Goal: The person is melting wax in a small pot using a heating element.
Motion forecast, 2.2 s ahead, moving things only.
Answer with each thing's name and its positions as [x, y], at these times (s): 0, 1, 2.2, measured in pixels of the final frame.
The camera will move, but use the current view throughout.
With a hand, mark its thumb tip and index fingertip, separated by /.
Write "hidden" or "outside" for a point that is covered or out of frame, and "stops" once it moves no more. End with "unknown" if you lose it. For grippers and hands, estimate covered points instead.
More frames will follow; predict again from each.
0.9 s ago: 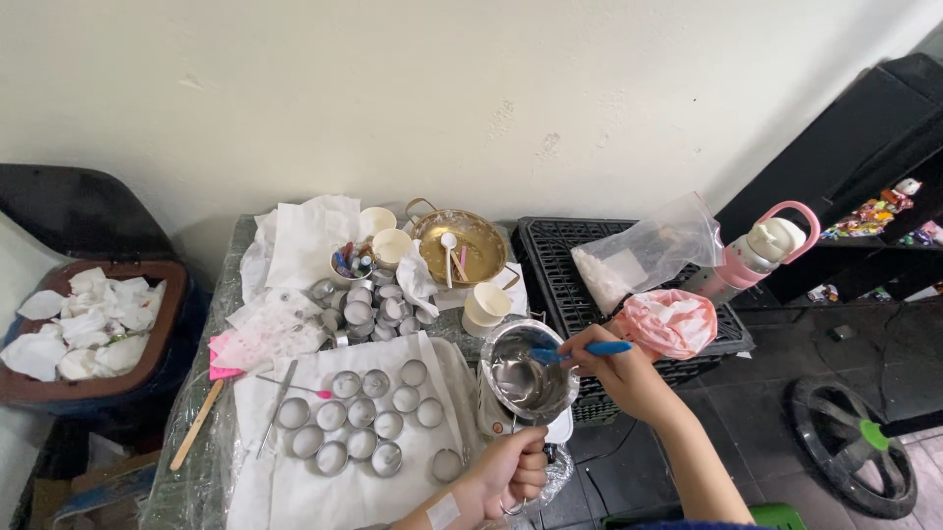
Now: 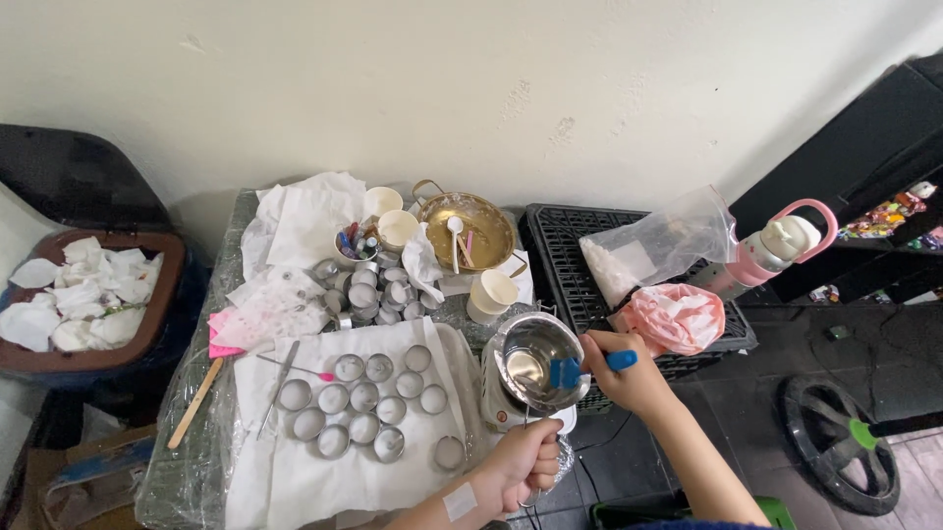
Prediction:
blue silicone spatula: [592, 367] [568, 366] [602, 381]
right hand: [584, 338]/[588, 361] [574, 343]/[563, 371] [591, 377]/[594, 375]

